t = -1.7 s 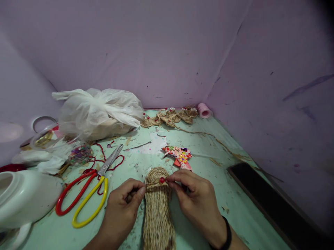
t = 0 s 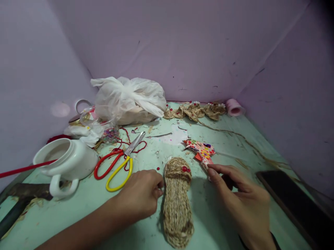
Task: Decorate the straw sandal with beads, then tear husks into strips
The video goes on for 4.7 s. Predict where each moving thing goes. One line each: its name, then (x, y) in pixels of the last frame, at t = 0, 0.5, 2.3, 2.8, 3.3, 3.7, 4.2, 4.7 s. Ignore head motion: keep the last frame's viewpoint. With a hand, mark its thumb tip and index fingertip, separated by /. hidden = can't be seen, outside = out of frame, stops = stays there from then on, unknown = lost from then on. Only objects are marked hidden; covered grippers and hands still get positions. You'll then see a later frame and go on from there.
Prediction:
colorful patterned glue gun: (202, 151) (202, 152) hidden hidden (229, 160) (220, 153) stops
left hand: (157, 189)/(162, 194) (159, 172)/(161, 177) (163, 160)/(162, 162) (163, 161)/(162, 163) (172, 165)/(176, 169) (180, 170)/(182, 173) (180, 170)/(179, 169) (178, 166)/(179, 172)
right hand: (210, 171)/(207, 168) (210, 158)/(214, 162) unknown

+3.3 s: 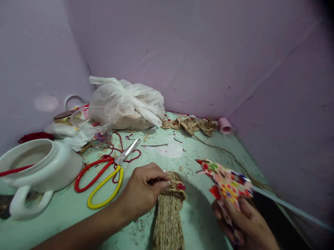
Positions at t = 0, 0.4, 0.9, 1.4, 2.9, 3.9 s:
colorful patterned glue gun: (228, 183) (217, 173) (217, 172) (216, 172) (217, 173) (221, 175)
left hand: (169, 182)/(172, 186) (176, 188)/(178, 191) (177, 187)/(175, 187) (175, 183)/(175, 189) (175, 179)/(167, 183) (151, 172)/(152, 173)
right hand: (220, 197)/(217, 204) (211, 180)/(209, 188) (211, 180)/(208, 188) (210, 180)/(209, 189) (211, 181)/(209, 189) (212, 182)/(213, 188)

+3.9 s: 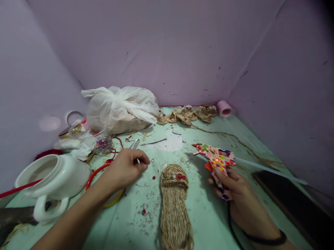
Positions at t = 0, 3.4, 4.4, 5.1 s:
colorful patterned glue gun: (218, 159) hidden (205, 161) (204, 164)
left hand: (149, 168)/(151, 168) (164, 170)/(170, 173) (168, 170)/(174, 178) (168, 171)/(172, 176)

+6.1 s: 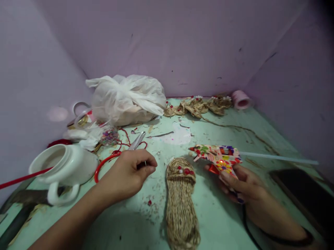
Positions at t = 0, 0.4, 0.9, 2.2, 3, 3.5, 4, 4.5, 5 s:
colorful patterned glue gun: (220, 158) (224, 157) (228, 156) (220, 161) (238, 169) (231, 177) (227, 178) stops
left hand: (153, 168)/(155, 173) (149, 199)/(150, 205) (148, 196)/(149, 206) (153, 169)/(150, 169) (188, 158)/(191, 162) (189, 160)/(186, 161) (189, 158)/(186, 163) (193, 162)/(190, 168) (193, 163)/(190, 169)
right hand: (219, 172)/(223, 181) (220, 170)/(223, 177) (226, 167)/(224, 173) (220, 173)/(209, 164) (242, 182)/(233, 186) (239, 191)/(215, 173) (235, 192)/(210, 175) (233, 194)/(210, 176) (231, 193)/(211, 178)

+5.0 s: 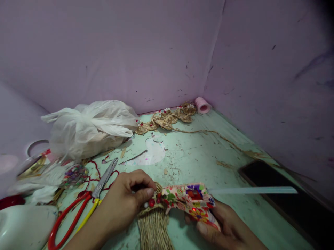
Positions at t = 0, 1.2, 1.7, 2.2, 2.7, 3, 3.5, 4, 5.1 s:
colorful patterned glue gun: (192, 200) (194, 198) (196, 194) (196, 194) (197, 194) (196, 196) (204, 188) (203, 183) (181, 171)
left hand: (156, 190)/(155, 198) (155, 191)/(154, 199) (154, 190)/(152, 194) (154, 192)/(151, 197) (150, 183)/(143, 194) (141, 190)/(134, 203) outside (113, 245)/(114, 249) (122, 248)/(124, 237)
right hand: (195, 219)/(179, 202) (199, 215)/(181, 197) (200, 212)/(184, 194) (199, 212)/(184, 192) (200, 212)/(185, 198) (199, 213)/(189, 206) (201, 212)/(214, 229) (198, 211)/(207, 222) outside

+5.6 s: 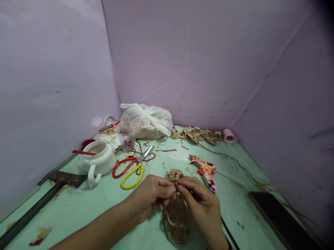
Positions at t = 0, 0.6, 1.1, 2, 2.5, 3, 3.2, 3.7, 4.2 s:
red and yellow scissors: (136, 162) (136, 162) (140, 169) (164, 194) (164, 195) (165, 197) (165, 197) (166, 197) (138, 164)
shiny red bead: (176, 185) (183, 178) (181, 176) hidden hidden hidden hidden hidden (181, 176)
left hand: (177, 187)/(176, 193) (132, 173)/(135, 163) (147, 170)/(147, 162) (149, 203)/(164, 172) (154, 204)/(165, 172) (155, 205)/(164, 174) (157, 204)/(166, 174) (154, 203)/(169, 178) (138, 167)/(136, 161)
right hand: (179, 186)/(176, 185) (188, 180)/(186, 178) (189, 177)/(189, 175) (178, 189)/(180, 188) (181, 190)/(180, 188) (177, 194)/(181, 191) (177, 194)/(182, 192) (181, 186)/(181, 185) (185, 184)/(183, 180)

